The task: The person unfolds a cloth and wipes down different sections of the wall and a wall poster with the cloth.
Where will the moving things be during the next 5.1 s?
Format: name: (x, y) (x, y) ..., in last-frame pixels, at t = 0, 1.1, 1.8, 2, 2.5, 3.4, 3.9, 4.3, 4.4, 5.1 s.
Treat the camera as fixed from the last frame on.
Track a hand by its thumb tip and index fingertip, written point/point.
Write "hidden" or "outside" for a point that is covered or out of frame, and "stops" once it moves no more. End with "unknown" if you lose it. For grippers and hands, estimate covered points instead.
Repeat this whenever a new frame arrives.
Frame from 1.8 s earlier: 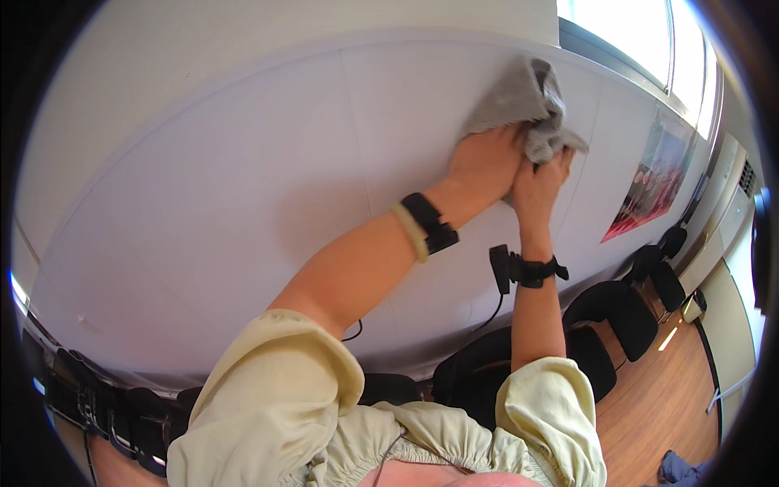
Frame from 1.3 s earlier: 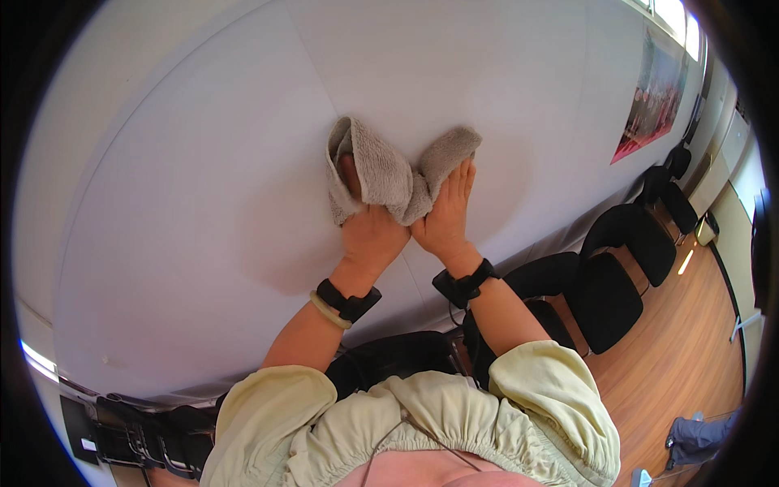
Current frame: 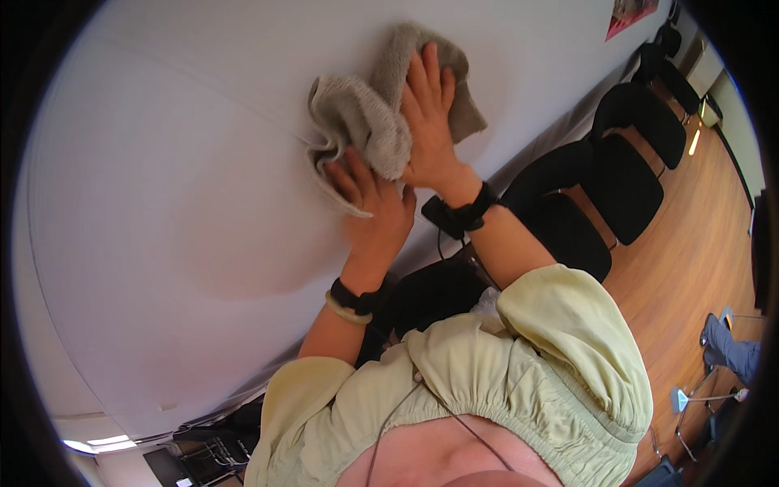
grey cleaning cloth: (387, 112) (513, 131) (388, 225) (397, 232) (402, 213) (414, 381) (438, 406) (534, 376) (582, 346) (630, 236)
left hand: (401, 187)/(379, 153) (489, 183)/(498, 148) (385, 260)/(366, 233) (398, 253)/(378, 230) (407, 236)/(389, 214) (447, 381)/(424, 371) (468, 407)/(449, 397) (555, 370)/(543, 357) (595, 349)/(587, 333) (647, 239)/(644, 224)
right hand: (369, 135)/(395, 63) (539, 107)/(546, 103) (374, 213)/(389, 174) (380, 216)/(402, 177) (402, 215)/(411, 169) (458, 407)/(438, 375) (483, 398)/(497, 356) (601, 356)/(592, 351) (634, 335)/(628, 328) (673, 215)/(671, 203)

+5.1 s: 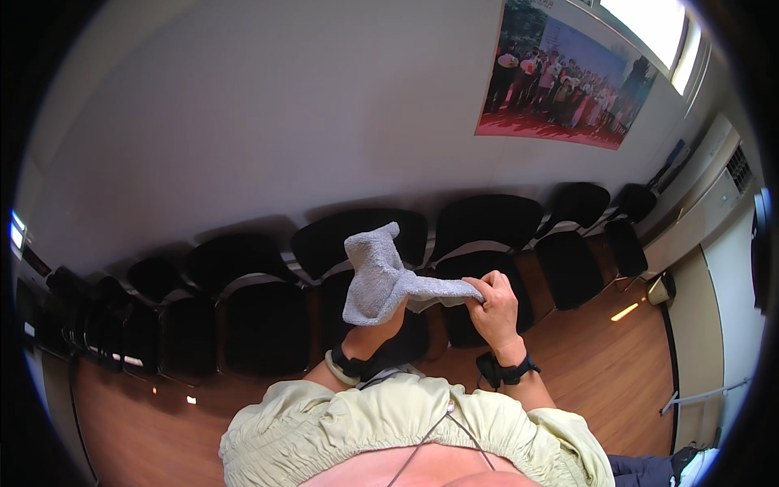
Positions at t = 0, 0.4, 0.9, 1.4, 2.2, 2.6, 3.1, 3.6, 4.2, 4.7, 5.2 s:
grey cleaning cloth: (392, 280) (434, 228) (438, 159) (393, 39) outside (440, 5) (445, 22) (421, 24) (402, 76) (397, 104) (389, 137)
left hand: (413, 293)/(410, 273) (431, 216)/(427, 202) (424, 139)/(415, 139) (371, 19)/(354, 18) outside outside (449, 6)/outside (421, 16)/outside (401, 80)/(377, 58) (398, 113)/(375, 94) (393, 144)/(374, 123)
right hand: (473, 296)/(470, 280) (485, 226)/(486, 221) (474, 143)/(479, 141) (441, 28)/(445, 26) (414, 9)/outside (456, 2)/outside (465, 25)/(482, 6) (431, 26)/(457, 1) (412, 84)/(426, 53) (406, 118)/(413, 88) (401, 146)/(402, 121)

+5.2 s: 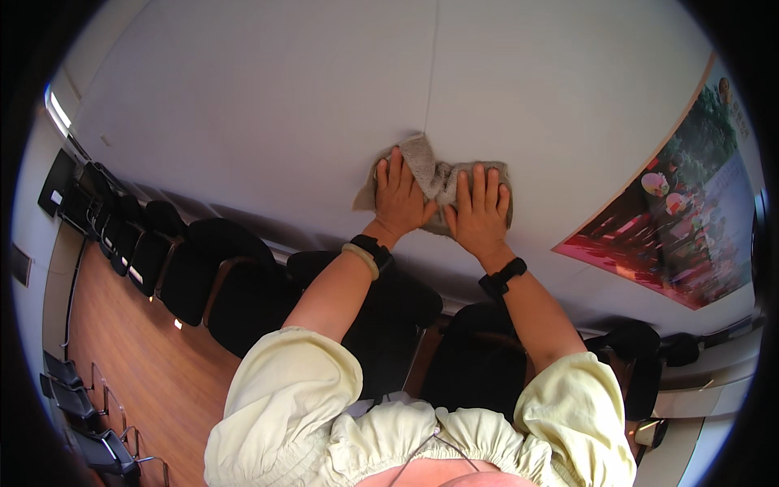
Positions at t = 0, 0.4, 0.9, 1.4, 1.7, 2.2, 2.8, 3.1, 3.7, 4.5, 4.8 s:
grey cleaning cloth: (436, 185) (485, 134) (572, 140) (549, 157) (548, 164) (503, 223) (490, 224) (429, 224) (437, 236) (554, 119) (607, 75)
left hand: (439, 194)/(423, 158) (486, 135)/(464, 81) unknown
right hand: (448, 203)/(460, 172) (517, 151)/(528, 115) (603, 86)/(643, 57) (559, 127)/(603, 99) (530, 179)/(558, 155) (505, 260)/(507, 237) (470, 264)/(466, 251) (437, 252)/(435, 244) (451, 265)/(454, 267) (601, 182)/(605, 166) (678, 82)/(691, 68)

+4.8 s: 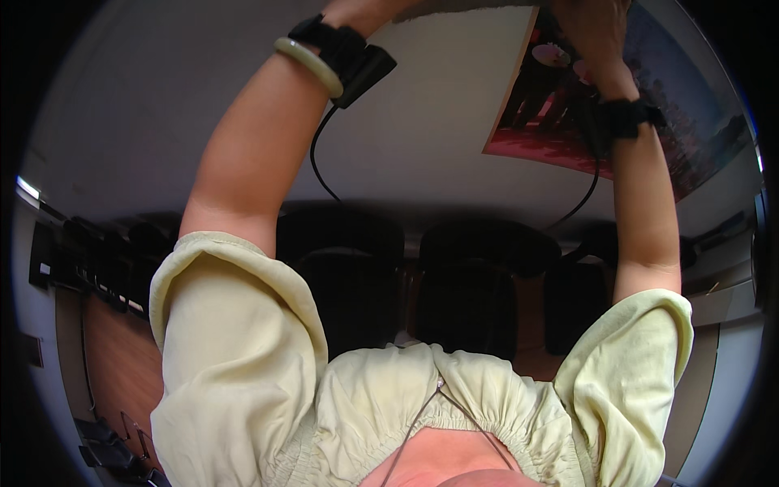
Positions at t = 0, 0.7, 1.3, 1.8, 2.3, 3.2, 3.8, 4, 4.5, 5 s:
grey cleaning cloth: (469, 4) (482, 48) (490, 84) (488, 86) outside outside (424, 42) (425, 55) (423, 82) (421, 109)
left hand: outside outside (475, 70)/(469, 13) (470, 86)/(470, 42) outside outside (412, 56)/(370, 21) (413, 69)/(372, 36) (410, 96)/(379, 62) (411, 122)/(386, 89)
right hand: outside outside (475, 112)/(501, 91) (487, 114)/(514, 94) outside (445, 11)/outside (444, 60)/(456, 35) (443, 73)/(456, 51) (436, 99)/(448, 78) (434, 124)/(442, 100)

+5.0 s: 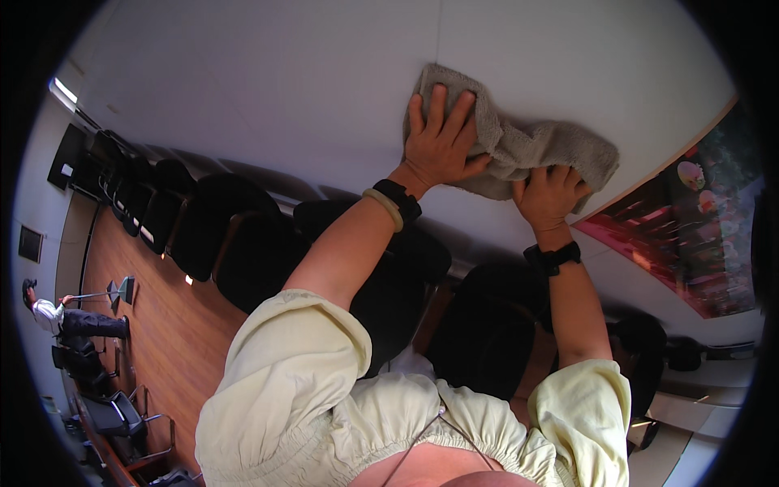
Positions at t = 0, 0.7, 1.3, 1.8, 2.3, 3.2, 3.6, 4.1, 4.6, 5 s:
grey cleaning cloth: (508, 146) (489, 180) (717, 124) (716, 139) (690, 154) (713, 152) hidden (747, 255) (721, 231) (645, 199)
left hand: (491, 157)/(474, 106) (460, 177)/(468, 166) unknown
right hand: (515, 168)/(535, 143) (506, 208)/(504, 197) unknown

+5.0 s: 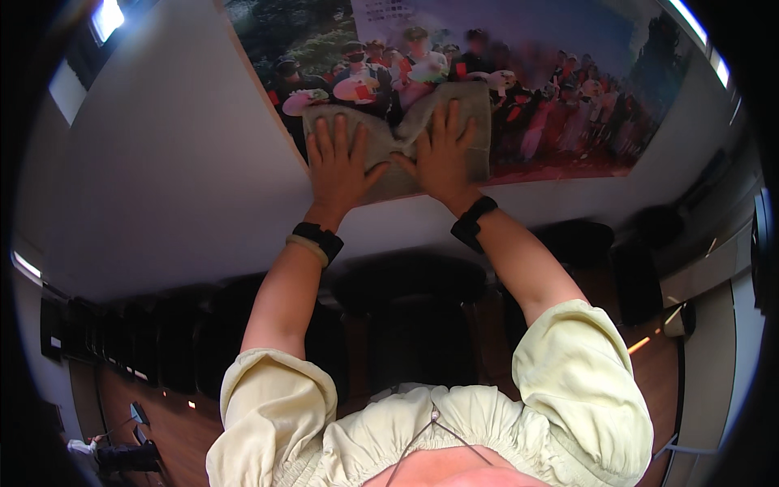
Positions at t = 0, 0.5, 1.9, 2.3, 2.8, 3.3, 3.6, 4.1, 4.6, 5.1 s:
grey cleaning cloth: (397, 142) (481, 162) (382, 249) (437, 235) (505, 189) (315, 223) (336, 244) (381, 255) (420, 218) (412, 216)
left hand: (386, 165)/(366, 126) (464, 178)/(460, 141) (366, 253)/(394, 241) (427, 238)/(449, 227) (474, 212)/(485, 193) (293, 239)/(285, 212) (328, 252)/(318, 251) (370, 262)/(369, 269) (397, 223)/(400, 232) (404, 231)/(397, 219)
right hand: (396, 153)/(421, 124) (482, 177)/(505, 148) (381, 252)/(378, 247) (446, 248)/(451, 236) (517, 187)/(534, 171) (353, 208)/(359, 208) (352, 242)/(363, 243) (391, 252)/(403, 257) (437, 217)/(439, 218) (429, 229)/(430, 210)

